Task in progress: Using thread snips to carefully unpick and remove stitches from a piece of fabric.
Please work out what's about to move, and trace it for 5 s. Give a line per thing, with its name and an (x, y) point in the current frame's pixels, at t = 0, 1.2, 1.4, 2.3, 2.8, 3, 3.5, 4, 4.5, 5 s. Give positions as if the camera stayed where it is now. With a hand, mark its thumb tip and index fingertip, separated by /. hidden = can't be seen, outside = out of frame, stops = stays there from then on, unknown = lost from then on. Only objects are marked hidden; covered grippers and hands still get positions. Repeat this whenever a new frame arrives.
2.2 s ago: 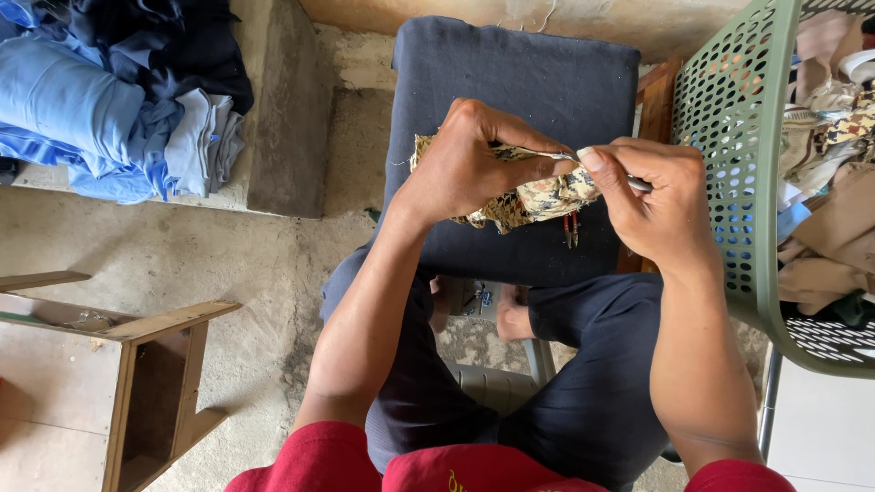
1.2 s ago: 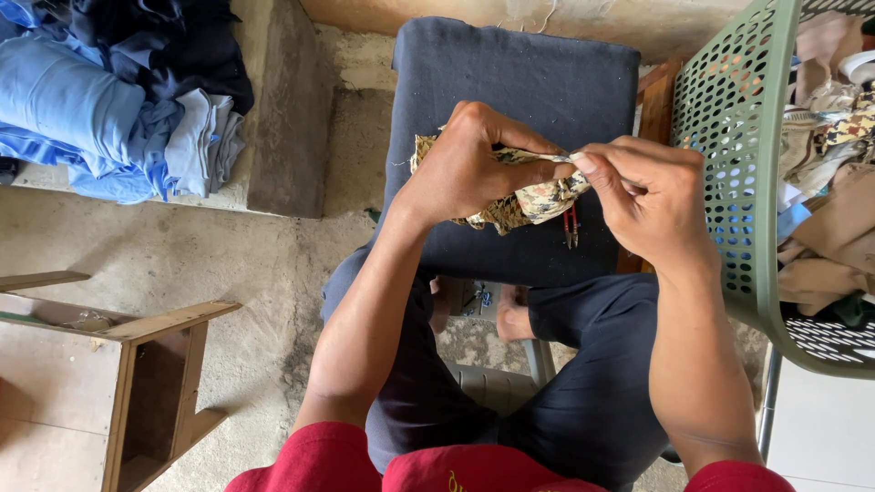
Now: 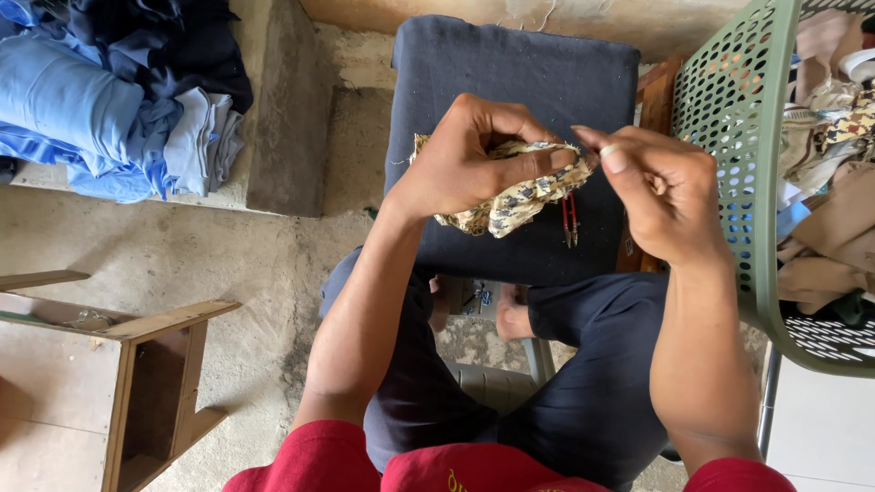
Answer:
left hand: (560, 162)/(565, 154) (564, 164)/(571, 155) (563, 163)/(569, 154) (561, 167)/(570, 152) (561, 167)/(571, 152) (561, 166)/(570, 152) (560, 175)/(569, 158) (563, 185)/(573, 168) stops
right hand: (615, 153)/(594, 169) (600, 150)/(590, 154) (600, 150)/(592, 157) (593, 152)/(588, 156) (595, 147)/(589, 153) (596, 148)/(589, 154) (594, 157)/(596, 172) (593, 158)/(594, 181) stops

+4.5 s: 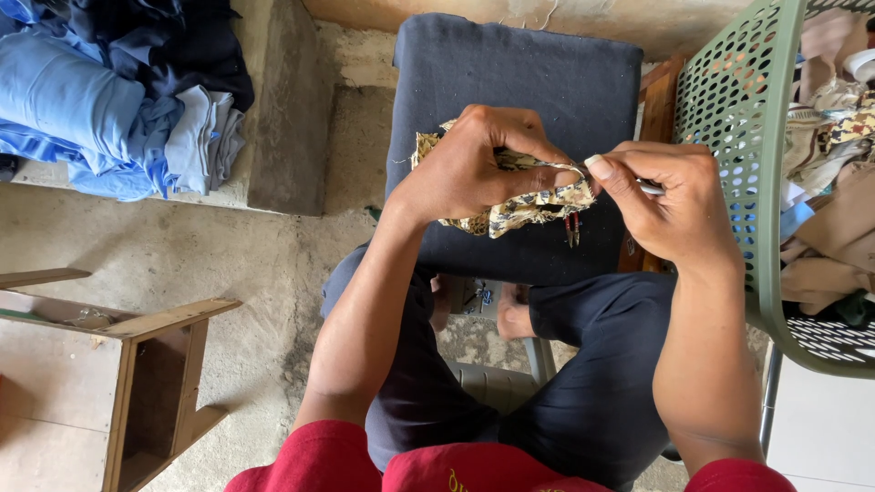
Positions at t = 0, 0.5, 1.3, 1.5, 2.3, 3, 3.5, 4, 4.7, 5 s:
cream patterned fabric piece: (536, 191) (537, 191) (543, 170) (537, 165) (537, 161) (533, 156) (532, 161) (540, 167) stops
black and silver thread snips: (629, 180) (631, 179) (645, 163) (646, 163) (637, 150) (636, 156) (633, 156) (635, 163) stops
left hand: (567, 183)/(575, 170) (565, 182)/(574, 166) (563, 167)/(562, 145) (569, 175)/(563, 159) (562, 141)/(569, 132) (561, 138)/(569, 125) (563, 142)/(571, 133) (574, 150)/(583, 142) stops
right hand: (595, 163)/(594, 180) (593, 161)/(593, 176) (598, 173)/(604, 182) (598, 170)/(602, 179) (654, 140)/(605, 131) (634, 159)/(616, 156) (615, 156)/(604, 136) (611, 157)/(603, 136) (615, 155)/(607, 149) (616, 156)/(605, 146)

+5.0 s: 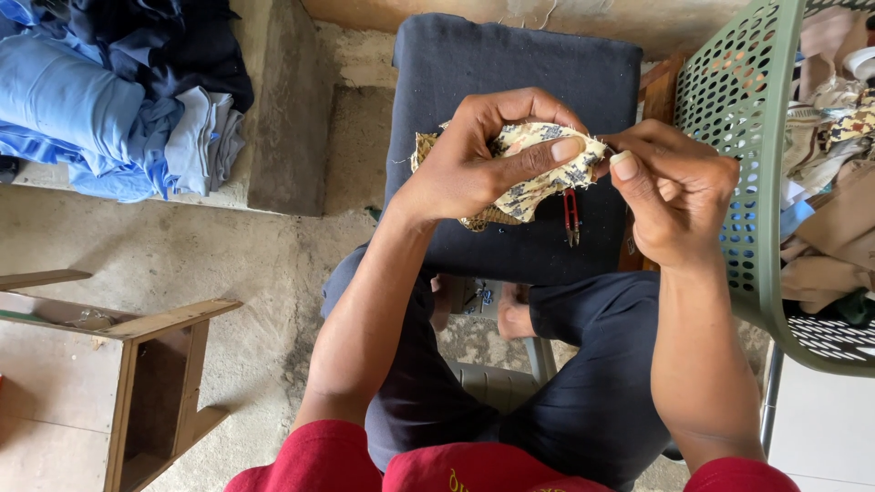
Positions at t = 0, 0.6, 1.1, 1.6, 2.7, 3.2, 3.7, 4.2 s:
left hand: (572, 150)/(581, 142) (573, 151)/(580, 142) (570, 161)/(577, 150) stops

